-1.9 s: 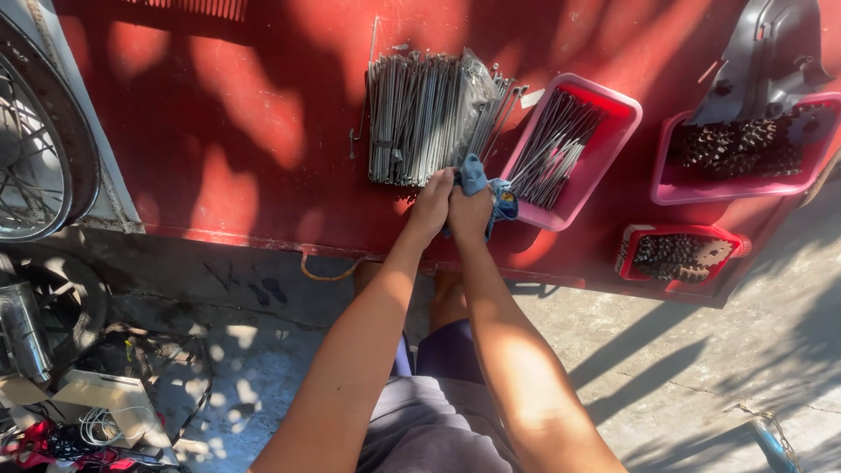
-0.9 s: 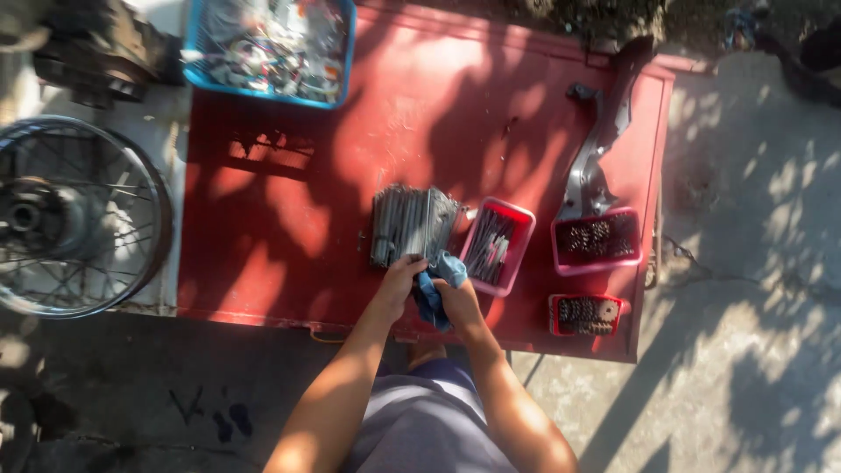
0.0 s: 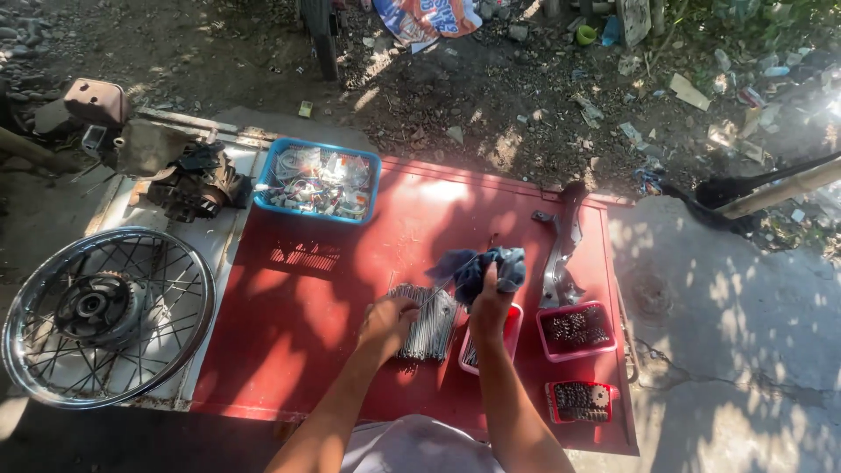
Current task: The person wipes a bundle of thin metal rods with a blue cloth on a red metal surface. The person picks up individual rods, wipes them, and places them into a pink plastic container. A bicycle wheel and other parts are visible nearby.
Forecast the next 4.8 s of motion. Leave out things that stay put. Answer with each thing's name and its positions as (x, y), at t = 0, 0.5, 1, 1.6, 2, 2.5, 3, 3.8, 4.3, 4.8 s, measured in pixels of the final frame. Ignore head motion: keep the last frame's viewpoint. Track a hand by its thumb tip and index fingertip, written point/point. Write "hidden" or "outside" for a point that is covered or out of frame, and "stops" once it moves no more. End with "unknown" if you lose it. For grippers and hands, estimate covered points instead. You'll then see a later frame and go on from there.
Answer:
blue cloth: (476, 271) (454, 268) (435, 285) (424, 231) (434, 250) (462, 297) (425, 346) (451, 306) (457, 277) (459, 278)
thin metal spoke: (431, 293) (429, 301) hidden hidden hidden (424, 293) (391, 310) (396, 318) (403, 306) (425, 279)
left hand: (414, 311)/(415, 302) (417, 315)/(418, 308) (414, 315)/(429, 301) (408, 256)/(407, 248) (418, 266)/(422, 268) (439, 304)/(440, 299) (431, 298)/(425, 313) (425, 306)/(426, 303) (431, 295)/(436, 285) (430, 284)/(430, 278)
right hand: (491, 266)/(490, 259) (465, 259)/(463, 259) (433, 280)/(428, 279) (420, 220)/(413, 228) (432, 241)/(428, 248) (465, 289)/(465, 284) (449, 310)/(442, 304) (465, 281)/(457, 276) (452, 269)/(450, 269) (467, 252)/(462, 249)

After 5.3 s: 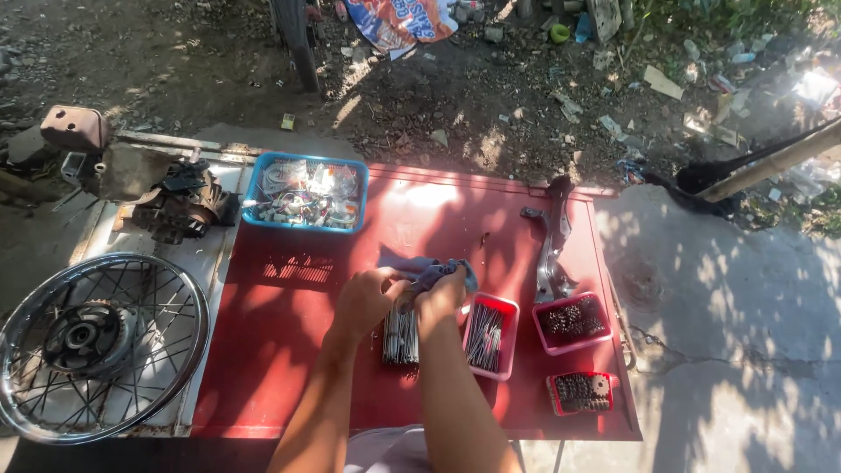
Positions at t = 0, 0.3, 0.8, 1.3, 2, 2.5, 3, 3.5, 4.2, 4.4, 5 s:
blue cloth: (428, 273) (447, 273) (444, 322) (473, 285) (461, 287) (450, 311) (476, 289) (477, 286) (474, 298) (462, 320) (459, 308)
thin metal spoke: (407, 273) (415, 292) (408, 303) (447, 300) (428, 308) (428, 305) (447, 307) (441, 308) (429, 326) (409, 318) (404, 322)
left hand: (404, 283)/(402, 278) (419, 302)/(413, 298) (428, 301)/(423, 307) (449, 302)/(448, 299) (425, 310)/(422, 315) (415, 306)/(415, 308) (443, 317)/(436, 321) (449, 307)/(449, 308) (451, 313)/(452, 330) (447, 311)/(445, 309) (442, 309)/(437, 305)
right hand: (463, 266)/(451, 264) (482, 257)/(472, 257) (459, 291)/(444, 293) (477, 269)/(469, 274) (457, 284)/(457, 279) (470, 291)/(463, 284) (464, 289)/(470, 288) (473, 281)/(477, 283) (464, 297)/(465, 301) (460, 299)/(456, 299) (455, 296)/(451, 292)

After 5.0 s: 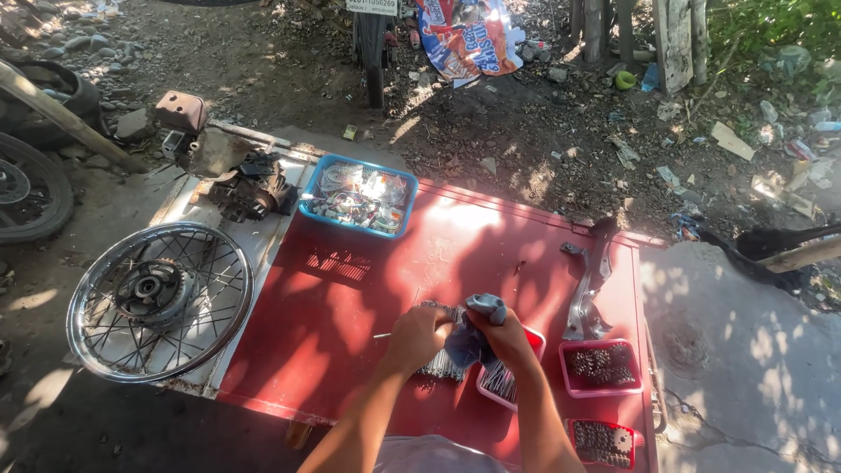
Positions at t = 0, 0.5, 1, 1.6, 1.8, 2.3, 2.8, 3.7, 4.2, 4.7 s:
blue cloth: (473, 328) (483, 323) (502, 312) (476, 340) (477, 343) (500, 306) (487, 315) (473, 329) (483, 321) (532, 313)
thin metal spoke: (415, 331) (422, 337) (448, 324) (460, 312) (437, 284) (447, 286) (462, 288) (499, 348) (500, 336) (490, 324)
left hand: (454, 324)/(450, 320) (459, 338)/(448, 336) (465, 323)/(455, 321) (465, 320)/(458, 317) (451, 301)/(443, 304) (451, 282)/(451, 297) (462, 289)/(468, 292) (460, 316)/(453, 326) (469, 317)/(464, 327) (453, 314)/(450, 328)
right hand: (471, 315)/(467, 312) (475, 323)/(480, 324) (518, 296)/(509, 288) (487, 324)/(478, 312) (506, 318)/(495, 310) (536, 304)/(520, 292) (505, 296)/(501, 283) (455, 332)/(463, 328) (465, 325)/(473, 328) (527, 309)/(534, 313)

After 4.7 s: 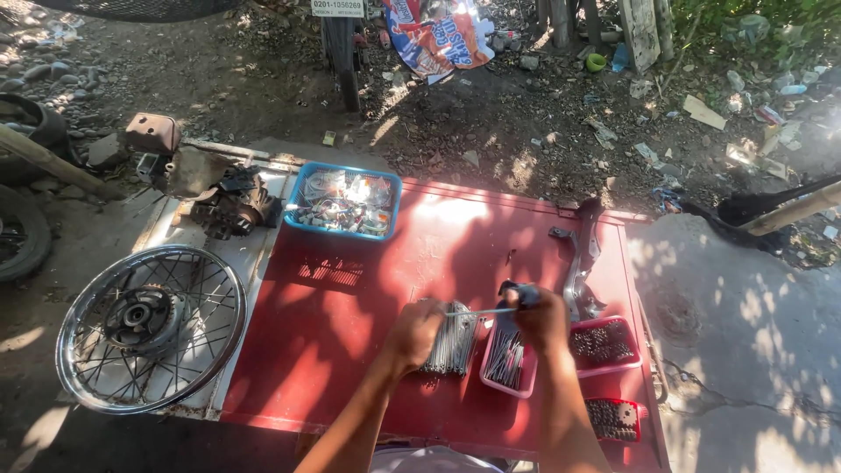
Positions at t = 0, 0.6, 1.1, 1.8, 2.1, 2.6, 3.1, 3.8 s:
blue cloth: (519, 296) (436, 297) (437, 312) (479, 318) (479, 314) (504, 314) (508, 310) (460, 319)
thin metal spoke: (480, 311) (479, 296) (475, 301) (476, 326) (479, 330) (490, 332) (495, 327) (483, 316)
left hand: (442, 306)/(441, 320) (455, 316)/(454, 330) (439, 326)/(436, 338) (440, 345)/(432, 351) (440, 347)/(436, 349) (461, 349)/(455, 351) (471, 344)/(467, 349) (451, 330)/(443, 353)
right hand: (514, 293)/(520, 296) (477, 304)/(465, 300) (477, 304)/(465, 304) (496, 313)/(482, 309) (524, 307)/(507, 303) (533, 307)/(519, 304) (515, 310)/(506, 303) (503, 305)/(491, 303)

